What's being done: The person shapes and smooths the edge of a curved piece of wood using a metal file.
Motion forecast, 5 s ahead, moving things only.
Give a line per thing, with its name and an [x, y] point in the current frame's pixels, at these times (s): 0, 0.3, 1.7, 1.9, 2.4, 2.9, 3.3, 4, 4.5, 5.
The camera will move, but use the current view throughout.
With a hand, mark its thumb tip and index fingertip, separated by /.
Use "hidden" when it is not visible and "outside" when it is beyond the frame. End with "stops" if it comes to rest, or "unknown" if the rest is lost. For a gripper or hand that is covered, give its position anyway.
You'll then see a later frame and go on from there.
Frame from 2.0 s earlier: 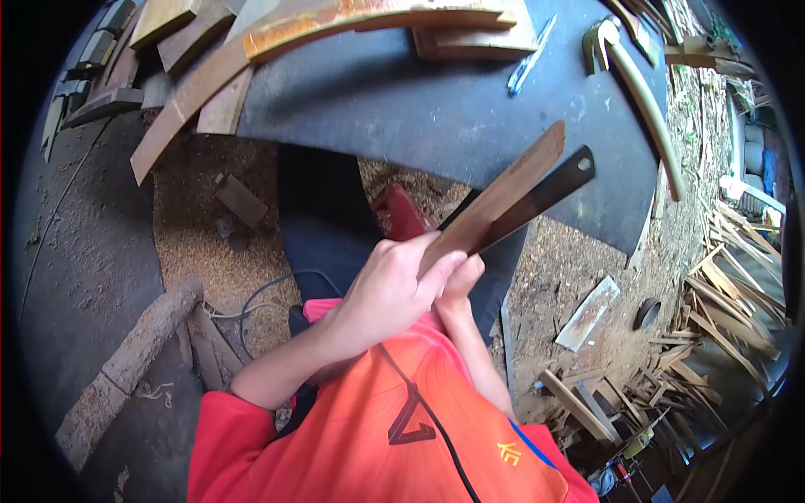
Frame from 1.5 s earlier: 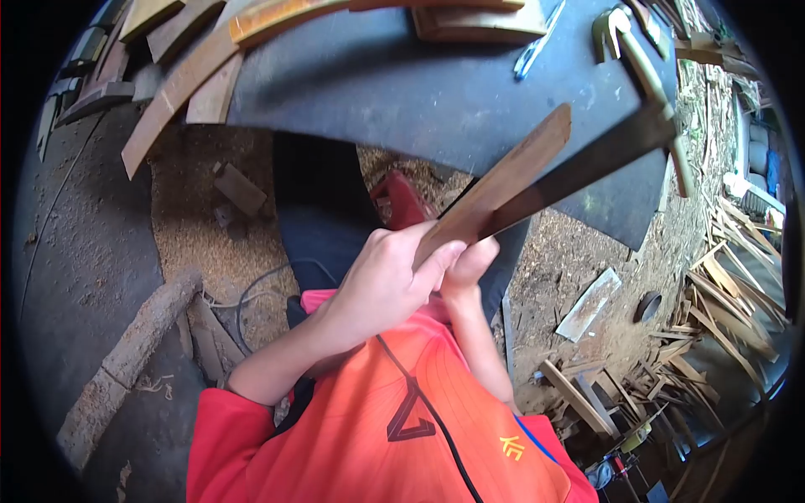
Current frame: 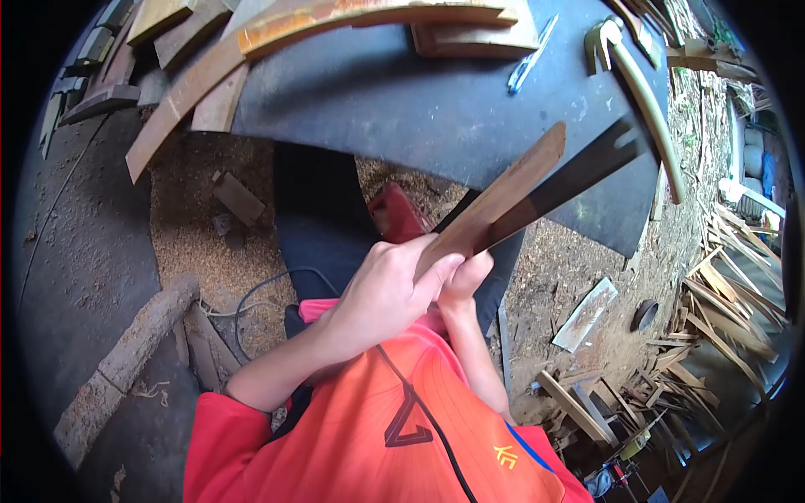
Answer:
curved dark brown wooden slat: [459, 234] [458, 239] [452, 244] [450, 248] [441, 286] [433, 285] [429, 281] [428, 294] stops
long flat metal file blade: [556, 189] [580, 183] [434, 203] [454, 193] [508, 213] [518, 209] [523, 210] [534, 227] [548, 225] [553, 240]
left hand: [453, 254]/[448, 259] [451, 260]/[449, 260] [464, 245]/[454, 271] [488, 258]/[468, 240] [460, 255]/[447, 288] [450, 250]/[450, 285] [441, 249]/[447, 291] [450, 265]/[451, 296] [454, 261]/[453, 292] [456, 271]/[454, 293]
right hand: [440, 232]/[459, 212] [440, 234]/[453, 215] [465, 231]/[463, 221] [458, 246]/[461, 241] [462, 232]/[453, 225] [463, 235]/[454, 224] [446, 234]/[441, 227] [470, 226]/[451, 210] [466, 230]/[454, 215] [471, 239]/[455, 215]

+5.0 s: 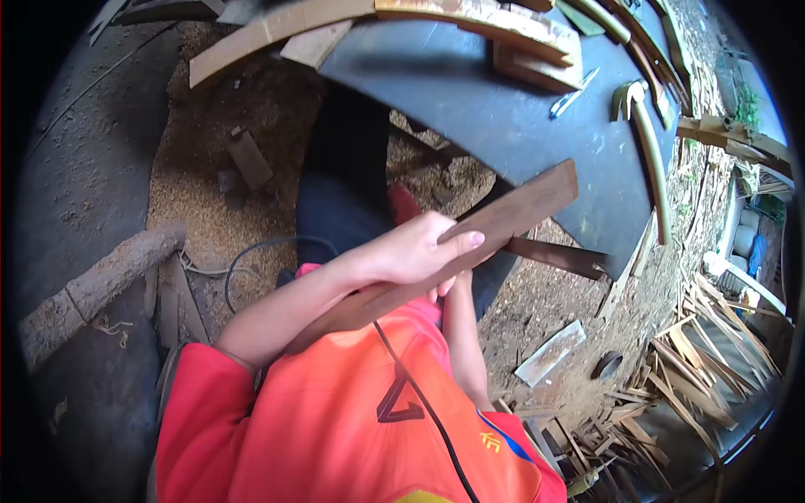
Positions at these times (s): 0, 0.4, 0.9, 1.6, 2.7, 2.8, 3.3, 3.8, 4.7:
long flat metal file blade: [551, 254] [575, 258] [566, 246] [553, 262] [553, 246] [533, 244] [538, 245] [529, 235] [556, 238]
right hand: [479, 238]/[468, 215] [485, 236]/[473, 216] [467, 230]/[469, 219] [503, 233]/[484, 211] [498, 227]/[488, 210] [485, 220]/[481, 206] [482, 221]/[484, 209] stops

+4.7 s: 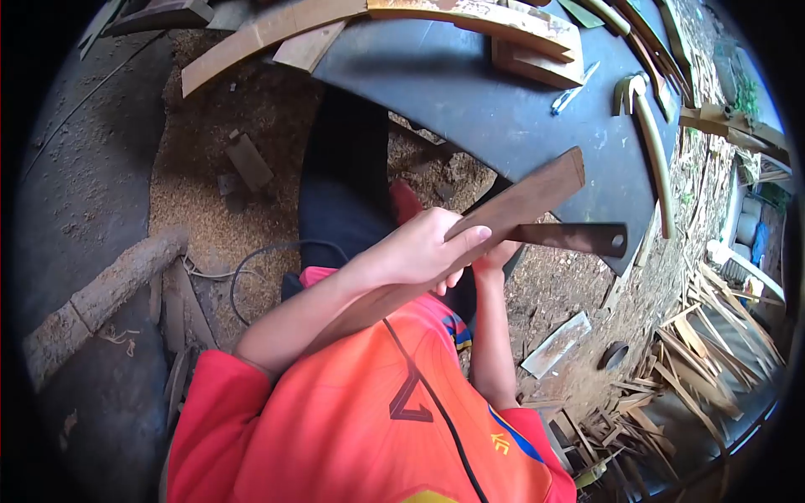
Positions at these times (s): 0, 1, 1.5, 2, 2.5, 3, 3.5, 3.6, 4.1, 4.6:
curved dark brown wooden slat: [464, 257] [473, 257] [473, 255] [471, 251] [465, 245] [483, 244] [508, 200] [502, 186] [515, 189] [525, 219]
long flat metal file blade: [560, 235] [545, 247] [530, 237] [520, 232] [518, 210] [505, 199] [517, 165] [572, 188] [635, 195] [673, 212]
left hand: [488, 239]/[470, 269] [500, 229]/[479, 262] [504, 225]/[480, 257] [496, 219]/[478, 251] [492, 216]/[477, 247] [504, 221]/[481, 247] [520, 191]/[494, 212] [514, 179]/[488, 204] [526, 203]/[504, 215] [533, 223]/[504, 235]
right hand: [479, 219]/[485, 209] [478, 213]/[491, 198] [485, 208]/[496, 193] [489, 203]/[494, 188] [478, 224]/[471, 212] [506, 262]/[497, 270] [516, 262]/[509, 272] [520, 270]/[511, 282] [554, 250]/[539, 252] [593, 240]/[584, 222]

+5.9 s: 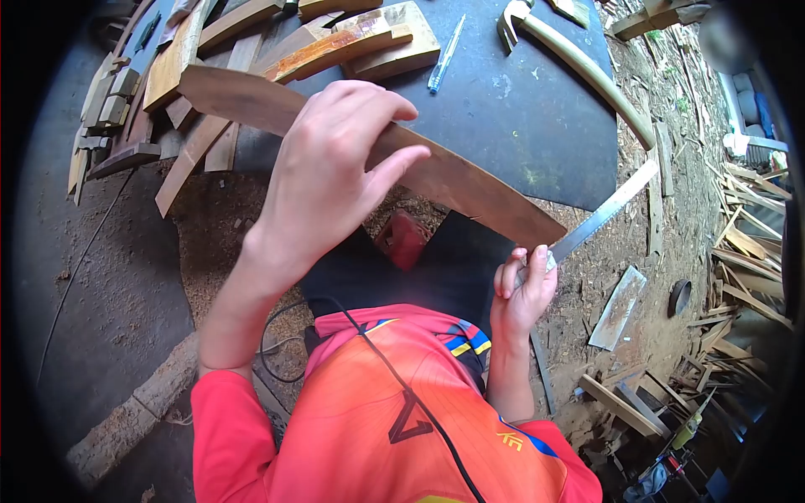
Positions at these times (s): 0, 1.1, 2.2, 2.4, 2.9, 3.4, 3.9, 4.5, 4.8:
curved dark brown wooden slat: [400, 148] [346, 186] [345, 154] [346, 153] [351, 153] [350, 152] [348, 150] [350, 150] [356, 151]
long flat metal file blade: [605, 213] [587, 173] [460, 157] [461, 156] [451, 153] [488, 153] [479, 143] [466, 144] [440, 144]
left hand: [409, 149]/[407, 113] [364, 180]/[367, 185] [362, 131]/[381, 155] [363, 133]/[382, 158] [366, 133]/[381, 159] [364, 141]/[382, 162] [365, 138]/[366, 136] stops
right hand: [544, 249]/[539, 240] [522, 238]/[524, 228] [444, 244]/[437, 242] [441, 242]/[435, 240] [444, 236]/[442, 239] [440, 233]/[434, 236] [449, 233]/[443, 236] [457, 231]/[453, 237] [465, 229]/[465, 234]

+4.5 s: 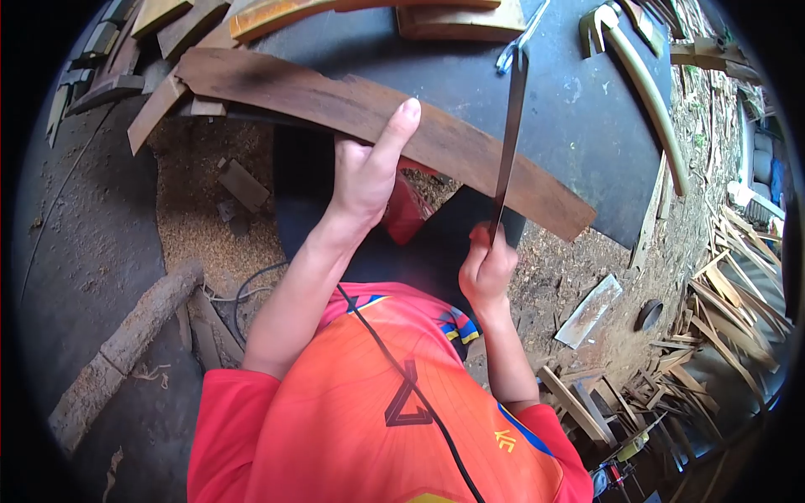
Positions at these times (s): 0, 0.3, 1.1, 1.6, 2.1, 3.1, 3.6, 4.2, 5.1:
curved dark brown wooden slat: [384, 116] [391, 119] [406, 132] [402, 129] [389, 121] [417, 134] [413, 133] [412, 133] [429, 141]
long flat metal file blade: [511, 136] [481, 128] [444, 119] [460, 141] [471, 171] [466, 183] [445, 118] [432, 165] [424, 192]
left hand: [412, 111]/[408, 103] [409, 110]/[405, 97] [402, 113]/[399, 98] [407, 111]/[403, 97] [404, 106]/[399, 96] [404, 103]/[409, 101] [404, 108]/[403, 94] [402, 104]/[407, 99] [388, 101]/[400, 99]
right hand: [480, 230]/[473, 234] [489, 228]/[485, 233] [495, 229]/[492, 235] [496, 226]/[492, 231] [506, 227]/[500, 230] [498, 240]/[493, 230] [490, 222]/[487, 216] [503, 230]/[496, 212] [510, 240]/[506, 226]

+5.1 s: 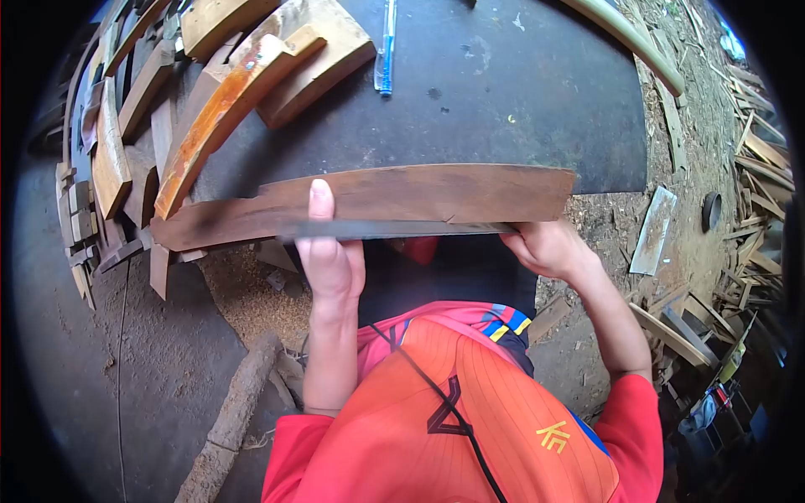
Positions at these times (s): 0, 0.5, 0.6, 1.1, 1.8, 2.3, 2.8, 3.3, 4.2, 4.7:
curved dark brown wooden slat: [367, 196] [360, 196] [359, 198] [345, 199] [344, 200] [342, 201] [304, 202] [301, 201] [347, 201] [343, 198]
long flat metal file blade: [402, 229] [379, 205] [358, 181] [379, 179] [411, 192] [410, 187] [404, 156] [405, 134] [379, 194] [465, 213]
left hand: [307, 188]/[322, 172] [305, 189]/[330, 178] [309, 190]/[333, 177] [314, 190]/[331, 171] [309, 188]/[336, 171] [313, 191]/[342, 172] [324, 192]/[331, 173] stops
right hand: [507, 237]/[498, 223] [489, 243]/[478, 229] [471, 240]/[458, 227] [474, 242]/[455, 225] [492, 246]/[494, 250] [495, 249]/[490, 249] [494, 242]/[496, 245] [474, 238]/[475, 235] [479, 231]/[475, 224] [492, 231]/[492, 232]

